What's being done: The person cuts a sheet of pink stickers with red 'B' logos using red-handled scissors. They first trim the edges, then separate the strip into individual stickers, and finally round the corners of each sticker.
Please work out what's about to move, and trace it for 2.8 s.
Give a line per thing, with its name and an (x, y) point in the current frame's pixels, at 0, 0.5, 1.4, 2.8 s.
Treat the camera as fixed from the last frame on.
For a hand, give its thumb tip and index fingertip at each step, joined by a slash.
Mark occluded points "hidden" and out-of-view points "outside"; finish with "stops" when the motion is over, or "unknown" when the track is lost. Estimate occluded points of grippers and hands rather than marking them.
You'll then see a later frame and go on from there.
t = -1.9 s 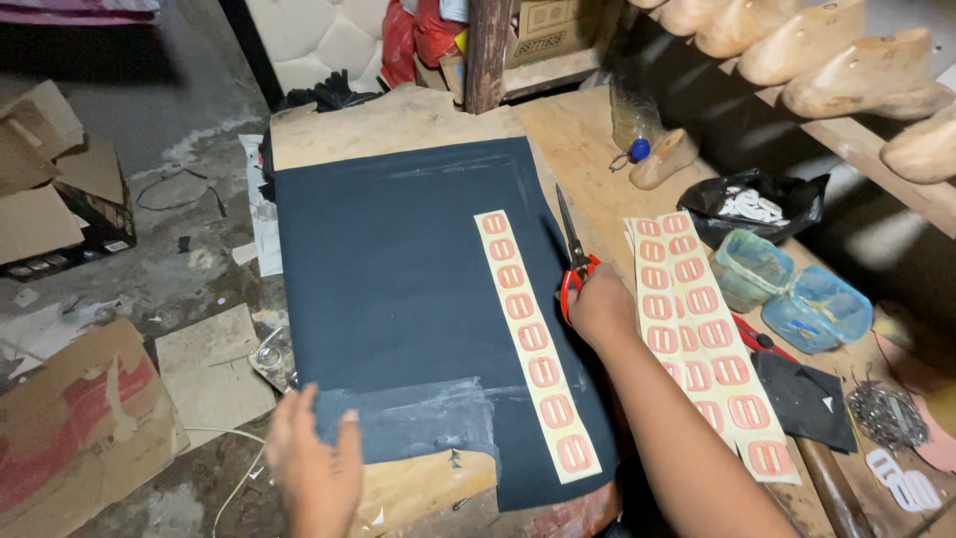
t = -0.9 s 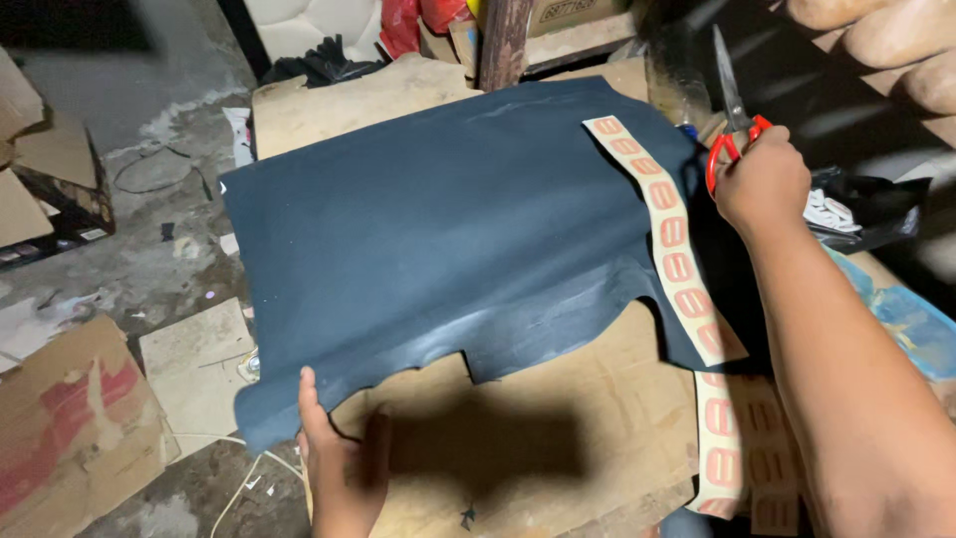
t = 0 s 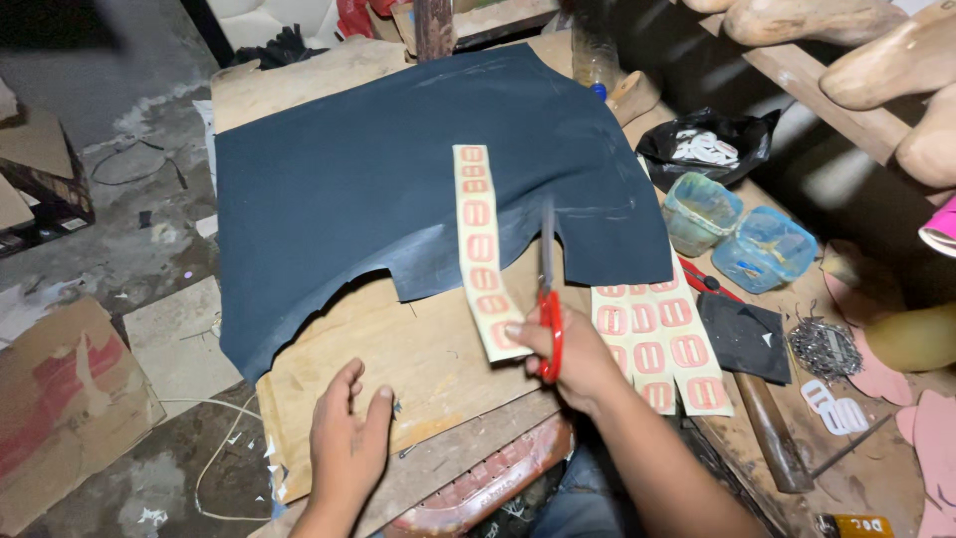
red-handled scissors: (547, 296) (678, 280) (522, 376) (391, 424)
bunch of pink sticker strips: (653, 321) (653, 321) (653, 321) (625, 333)
left hand: (385, 397)/(354, 366) (405, 272)/(403, 275) (518, 400)/(516, 377) (539, 475)/(532, 428)
right hand: (514, 326)/(529, 322) (679, 313)/(707, 296) (562, 409)/(580, 368) (643, 403)/(647, 397)

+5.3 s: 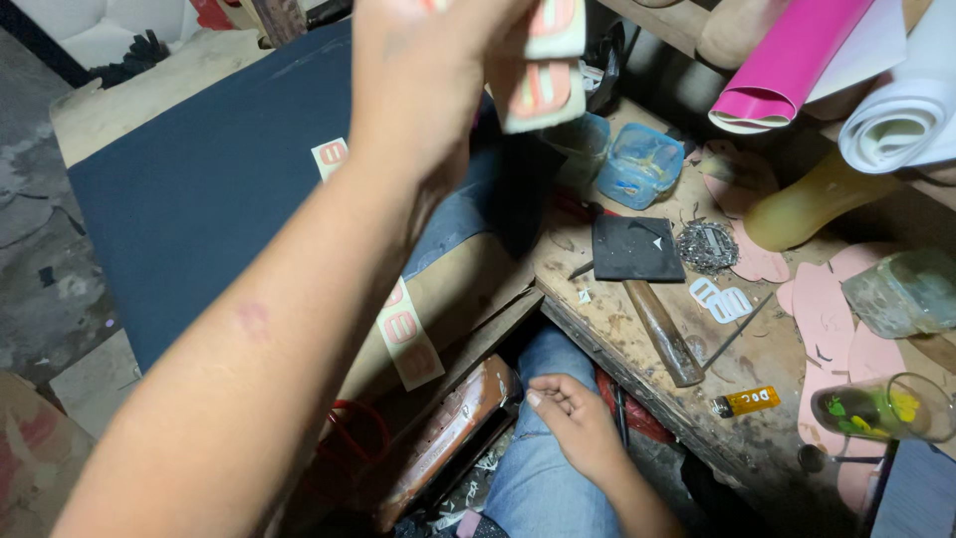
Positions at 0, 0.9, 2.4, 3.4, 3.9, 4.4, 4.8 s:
red-handled scissors: (341, 418) (338, 406) (517, 317) (439, 475) (420, 484) (420, 485) (423, 509)
single strip of pink stickers: (388, 291) (388, 291) (378, 267) (313, 350) (323, 359) (332, 356) (328, 338)
bunch of pink sticker strips: (541, 45) (470, 222) stops
left hand: (510, 2)/outside (346, 467)/(322, 447) (222, 506)/(183, 496) (288, 479)/(287, 452) (292, 500)/(284, 473) (286, 510)/(279, 483) (269, 407)/(228, 394)
right hand: (533, 400)/(531, 386) (411, 467)/(409, 441) (459, 376)/(470, 361) (420, 514)/(439, 517) (397, 524)/(413, 525) (403, 525)/(423, 530) outside

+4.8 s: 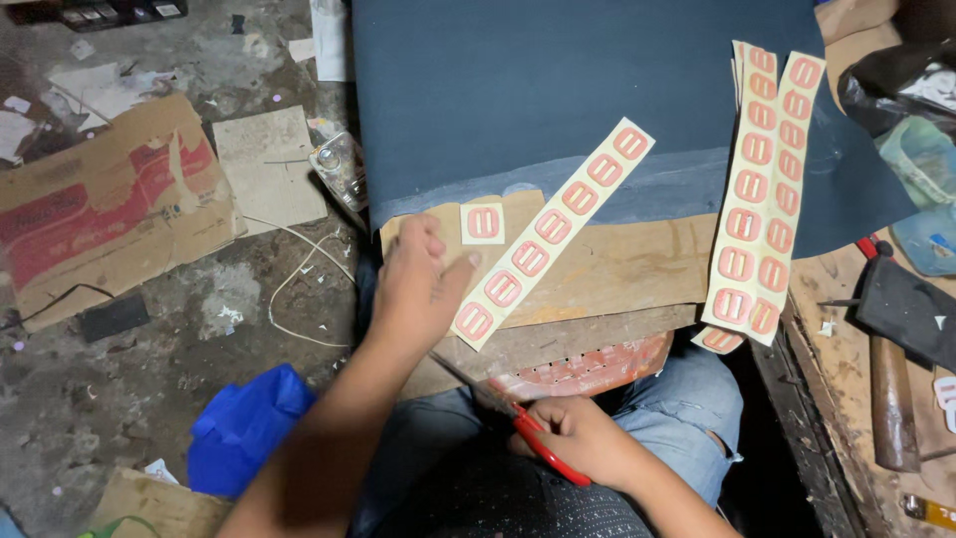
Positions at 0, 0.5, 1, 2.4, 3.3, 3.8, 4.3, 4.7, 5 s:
red-handled scissors: (511, 414) (590, 413) (542, 405) (591, 423) (545, 401) (548, 404) (540, 413) (567, 438) (612, 427)
single strip of pink stickers: (553, 229) (552, 231) (549, 267) (563, 253) (552, 282) (551, 283) (560, 282) (553, 299) (562, 314)
left hand: (471, 262)/(436, 229) (487, 329)/(485, 309) (476, 363)/(483, 357) (504, 342)/(493, 303) (487, 356)/(484, 341) (483, 357)/(479, 342) (499, 278)/(470, 242) (510, 351)/(511, 311) (514, 351)/(520, 328)
right hand: (517, 442)/(538, 447) (592, 443)/(581, 437) (544, 434)/(554, 438) (600, 468)/(612, 451) (546, 426)/(557, 439) (551, 426)/(568, 447) (543, 443)/(553, 443) (579, 486)/(593, 454) (622, 472)/(604, 449)

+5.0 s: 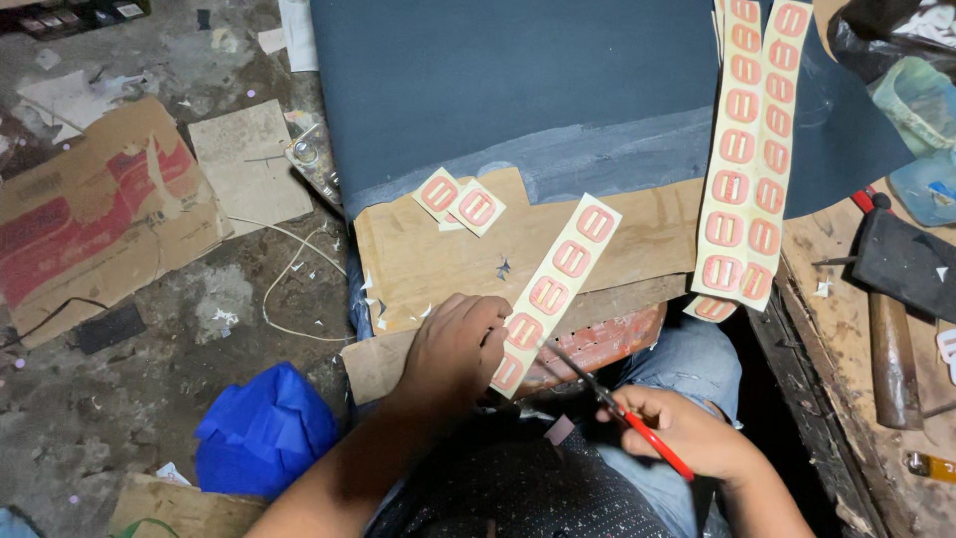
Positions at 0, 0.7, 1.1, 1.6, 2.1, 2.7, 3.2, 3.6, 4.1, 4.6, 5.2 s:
red-handled scissors: (609, 403) (602, 342) (571, 394) (534, 383) (533, 382) (532, 388) (525, 378) (551, 381) (573, 397) (538, 367) (535, 369)
single strip of pink stickers: (550, 294) (566, 297) (526, 267) (534, 277) (535, 278) (532, 278) (534, 281) (551, 269) (539, 266) (534, 279) (532, 283)
left hand: (503, 336)/(507, 312) (533, 384)/(506, 336) (469, 309)/(474, 283) (478, 329)/(480, 312) (478, 332)/(479, 313) (469, 333)/(464, 306) (471, 339)/(461, 311) (468, 246)/(445, 214) (492, 299)/(494, 282) (485, 312)/(496, 299) (481, 319)/(487, 301)
right hand: (622, 448)/(603, 426) (559, 388)/(554, 363) (570, 421)/(554, 411) (536, 409)/(541, 416) (537, 404)/(545, 420) (533, 411)/(535, 416) (527, 405)/(533, 416) (550, 404)/(538, 405) (574, 426)/(564, 417) (538, 397)/(530, 393) (537, 398)/(543, 407)

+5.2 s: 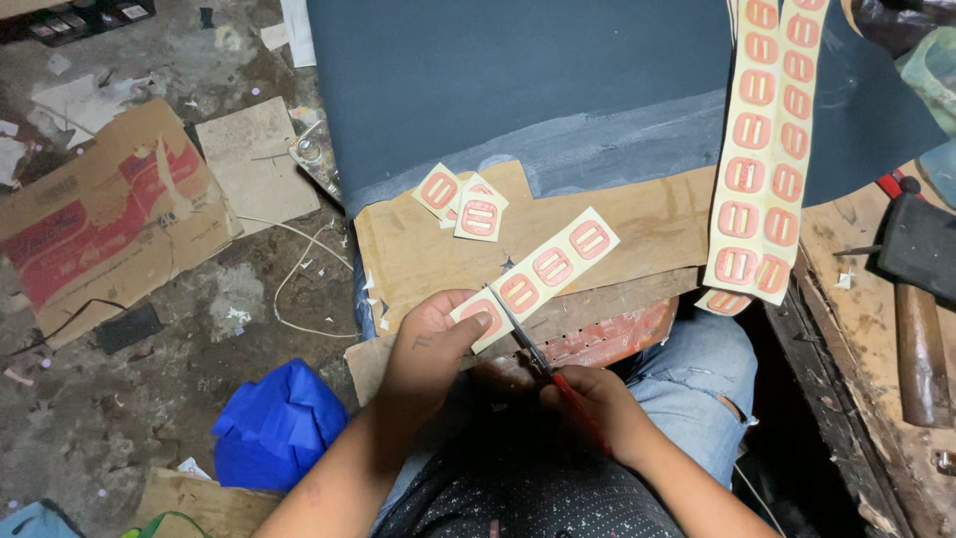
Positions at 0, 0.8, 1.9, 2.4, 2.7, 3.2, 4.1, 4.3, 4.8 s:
red-handled scissors: (544, 365) (544, 405) (539, 358) (543, 367) (539, 385) (559, 386) (554, 354) (556, 353) (534, 356)
single strip of pink stickers: (536, 279) (515, 264) (519, 290) (537, 287) (537, 287) (500, 272) (521, 294) (520, 292) hidden
square pink sticker: hidden hidden hidden (469, 274) (485, 235) stops
left hand: (486, 316)/(492, 297) (492, 297)/(486, 275) (488, 309)/(477, 280) (478, 263)/(468, 239) (505, 298)/(482, 262) (470, 280)/(468, 244) (491, 299)/(486, 264) (491, 294)/(484, 258) (431, 284)/(431, 259)
right hand: (546, 395)/(552, 403) (545, 444)/(560, 424) (539, 388)/(542, 394) (541, 393)/(551, 404) (540, 413)/(549, 416) (560, 422)/(552, 404) (554, 388)/(536, 376) (558, 380)/(548, 381) (549, 367)/(522, 388)

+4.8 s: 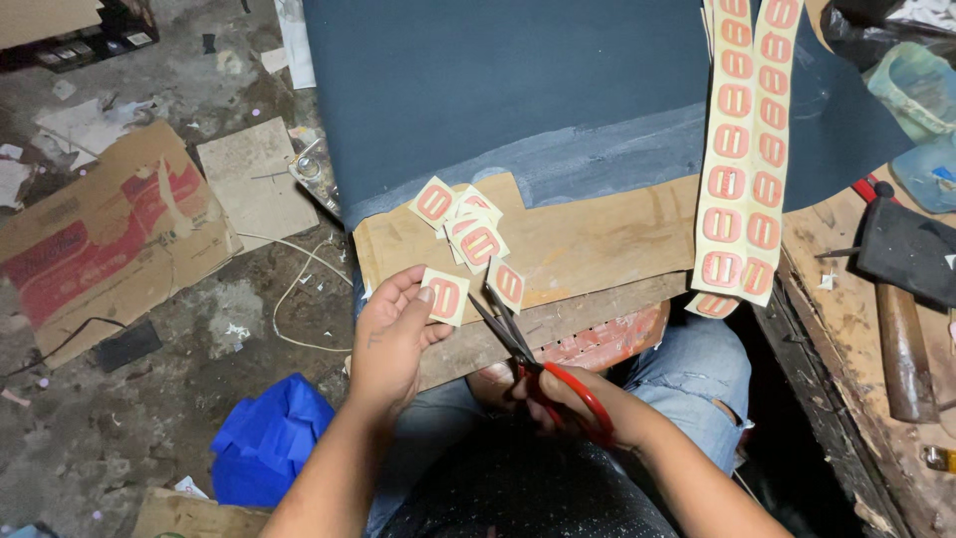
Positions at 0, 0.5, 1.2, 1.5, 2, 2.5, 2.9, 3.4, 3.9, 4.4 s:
red-handled scissors: (530, 363) (541, 374) (590, 389) (592, 393) (605, 403) (591, 401) (597, 407) (598, 414) (594, 392) (599, 403)
square pink sticker: (442, 296) (446, 312) (549, 344) (547, 341) (543, 344) (554, 364) (548, 366) (532, 360) (554, 352) (544, 358)
left hand: (428, 294)/(428, 270) (446, 314)/(445, 293) (545, 345)/(546, 322) (545, 341)/(546, 314) (542, 345)/(539, 320) (561, 366)/(576, 356) (554, 370)/(571, 370) (540, 365)/(548, 362) (564, 350)/(577, 340) (553, 355)/(567, 352)
right hand: (545, 373)/(519, 396) (537, 413)/(552, 407) (596, 422)/(557, 392) (608, 426)/(567, 407) (603, 433)/(584, 428) (582, 439)/(563, 405) (598, 449)/(579, 423) (598, 456)/(592, 440) (588, 429)/(569, 405) (599, 443)/(582, 425)

